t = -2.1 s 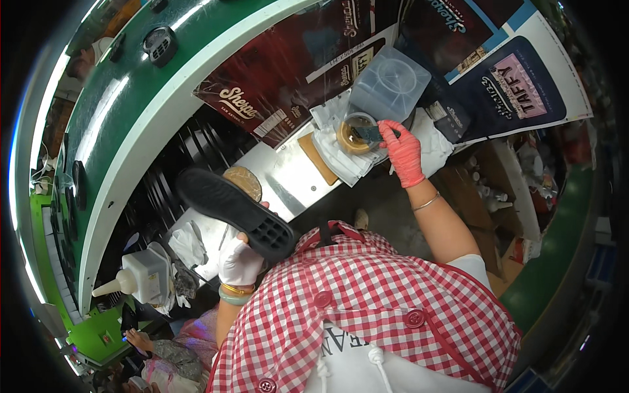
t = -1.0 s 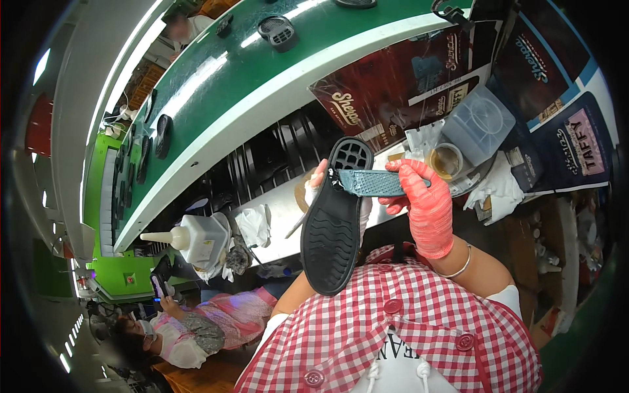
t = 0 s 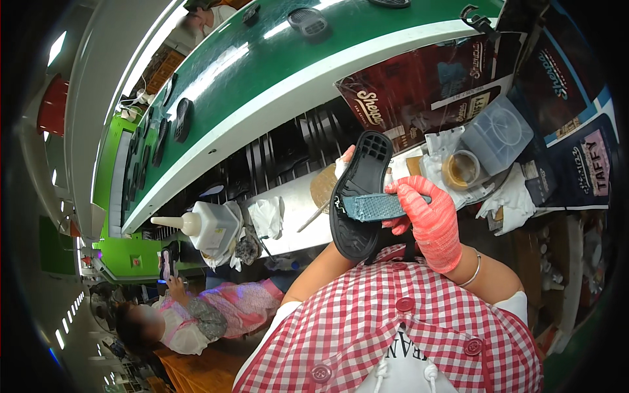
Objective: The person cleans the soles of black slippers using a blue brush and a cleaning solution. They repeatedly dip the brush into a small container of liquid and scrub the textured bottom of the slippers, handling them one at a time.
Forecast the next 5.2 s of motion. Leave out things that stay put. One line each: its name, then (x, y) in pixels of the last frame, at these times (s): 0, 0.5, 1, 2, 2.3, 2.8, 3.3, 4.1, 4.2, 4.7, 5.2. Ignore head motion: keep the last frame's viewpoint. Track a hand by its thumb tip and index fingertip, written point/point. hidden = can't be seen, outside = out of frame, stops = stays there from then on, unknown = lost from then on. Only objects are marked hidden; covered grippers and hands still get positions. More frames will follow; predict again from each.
blue brush: (378, 206) (377, 221) (376, 231) (373, 216) (379, 214) (391, 218) (427, 174) (396, 184) (396, 187) (393, 207) (477, 165)
black slipper sole: (360, 195) (367, 197) (379, 207) (387, 227) (393, 230) (394, 229) (384, 202) (373, 199) (374, 199) (370, 186) (371, 192)
left hand: (351, 148)/(382, 165) (376, 174)/(388, 157) (378, 201)/(390, 174) (422, 260)/(417, 219) (419, 266)/(429, 226) (419, 271)/(429, 232) (399, 231)/(413, 206) (342, 218)/(386, 223) (342, 219)/(386, 224) (332, 203)/(381, 205) (349, 205)/(380, 204)
right hand: (405, 185)/(389, 190) (404, 199)/(389, 203) (404, 206)/(388, 211) (386, 186)/(380, 193) (388, 186)/(383, 192) (398, 191)/(394, 198) (447, 142)/(435, 154) (419, 173)/(409, 171) (419, 176)/(408, 173) (411, 195)/(402, 196) (496, 167)/(489, 162)

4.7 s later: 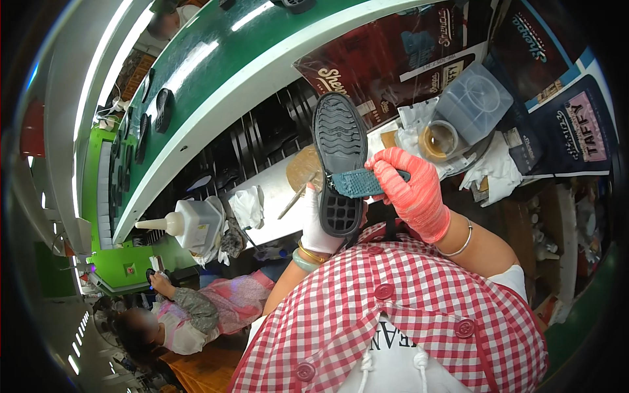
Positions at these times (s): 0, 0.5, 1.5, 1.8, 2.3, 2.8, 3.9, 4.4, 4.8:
blue brush: (362, 183) (453, 133) (419, 148) (396, 135) (391, 148) (389, 157) (380, 188) (379, 207) (370, 213)
black slipper sole: (341, 164) (344, 170) (355, 174) (360, 176) (365, 178) (366, 171) (358, 155) (370, 167) (377, 185)
left hand: (303, 185)/(355, 183) (321, 185)/(355, 182) (316, 185)/(365, 185) (309, 190)/(367, 184) (310, 192)/(372, 189) (310, 182)/(370, 179) (317, 165)/(362, 154) (325, 168)/(373, 161) (332, 170)/(383, 177)
right hand: (379, 168)/(370, 170) (474, 134)/(465, 130) (450, 132)/(436, 132) (423, 124)/(409, 120) (412, 133)/(400, 132) (408, 142)/(397, 141) (396, 172)/(387, 175) (394, 190)/(385, 192) (374, 191)/(371, 197)

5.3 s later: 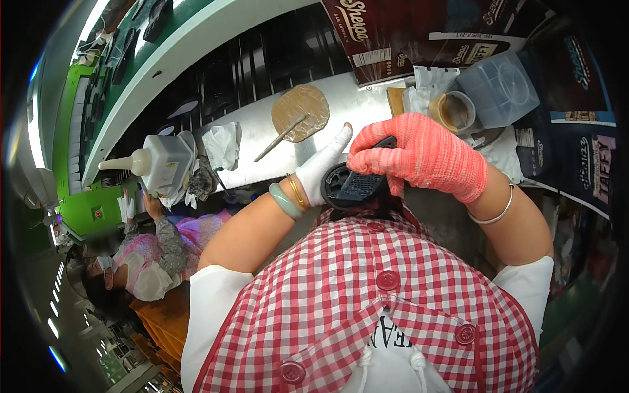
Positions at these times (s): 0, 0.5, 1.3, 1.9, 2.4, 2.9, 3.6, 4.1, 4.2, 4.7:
blue brush: (364, 181) (349, 182) (414, 148) (387, 120) (515, 48) (477, 35) (500, 79) (477, 92) (469, 92) (482, 127)
black slipper sole: (362, 187) (354, 196) (352, 165) (356, 135) (295, 78) (211, 116) (253, 1) outside stops
black slipper sole: (157, 18) (157, 18) (157, 18) (157, 18) (157, 18) (157, 18) (157, 18) (157, 18) outside (148, 28)
left hand: (347, 124)/(385, 152) (338, 128)/(364, 157) (315, 120)/(352, 156) (302, 120)/(356, 134) (283, 131)/(307, 72) (287, 122)/(228, 50) (221, 8)/outside outside outside (152, 52)/(180, 24)
right hand: (359, 163)/(356, 165) (347, 173)/(342, 173) (444, 128)/(429, 131) (405, 140)/(406, 122) (589, 103)/(559, 66) (548, 65)/(517, 43) (541, 105)/(523, 87) (519, 115)/(504, 102) (512, 115)/(497, 102) (505, 135)/(498, 131)

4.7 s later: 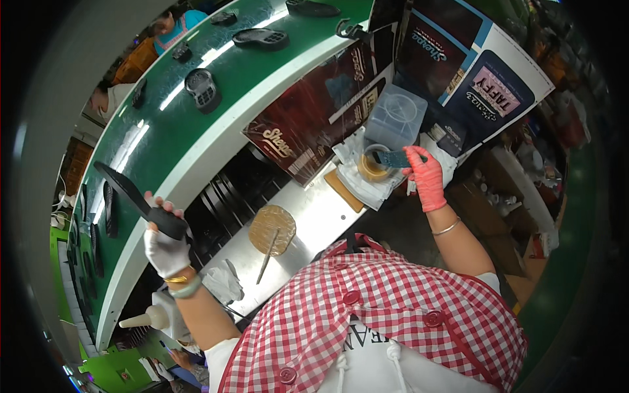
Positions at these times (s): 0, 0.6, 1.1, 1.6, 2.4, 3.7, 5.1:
blue brush: (393, 158) (383, 159) (382, 161) (382, 167) (310, 195) (312, 245) (303, 247)
black slipper sole: (141, 201) (277, 223) (289, 242) (305, 242) (289, 241) (297, 231) (320, 253)
left hand: (147, 220)/(155, 193) (267, 244)/(283, 216) (319, 243)/(293, 219) (324, 232)/(302, 214) (259, 220)/(267, 193) (281, 197)/(303, 188) (367, 259)/(337, 232)
right hand: (410, 150)/(406, 151) (387, 154)/(387, 154) (388, 152)/(387, 153) (393, 155)/(389, 158) (333, 169)/(319, 176) (327, 213)/(317, 224) (300, 216)/(302, 225)

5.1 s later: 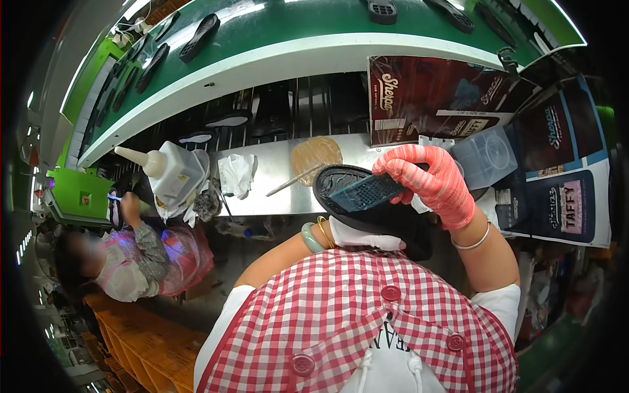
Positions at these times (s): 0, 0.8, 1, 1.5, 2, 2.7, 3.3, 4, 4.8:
blue brush: (369, 192) (407, 200) (455, 175) (453, 183) (446, 180) (413, 157) (397, 172) (392, 192) (379, 196)
black slipper sole: (371, 209) (377, 205) (369, 183) (372, 174) (361, 175) (377, 171) (372, 155) (375, 159) (371, 207)
left hand: (402, 247)/(397, 204) (392, 242)/(405, 210) (361, 191)/(376, 187) (350, 179)/(370, 184) (337, 181)/(360, 188) (328, 169)/(373, 179) (329, 156)/(373, 161) (337, 154)/(379, 157) (364, 159)/(392, 179)
right hand: (391, 162)/(381, 172) (432, 167)/(420, 177) (488, 169)/(471, 169) (462, 184)/(460, 180) (468, 179)/(458, 178) (439, 148)/(426, 148) (419, 162)/(408, 163) (412, 179)/(401, 181) (385, 174)/(380, 181)

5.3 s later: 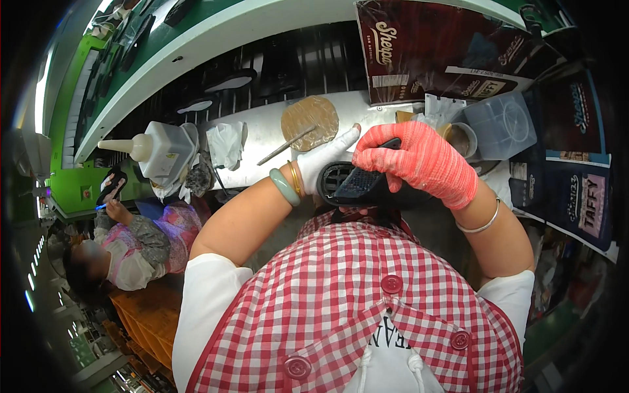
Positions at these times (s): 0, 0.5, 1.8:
blue brush: (362, 179) (379, 186) (408, 154)
black slipper sole: (369, 187) (375, 189) (368, 141)
left hand: (358, 126)/(382, 159) (352, 116)/(382, 166) (328, 133)/(358, 123)
right hand: (363, 159)/(362, 162) (392, 165)/(385, 165) (432, 158)/(429, 143)

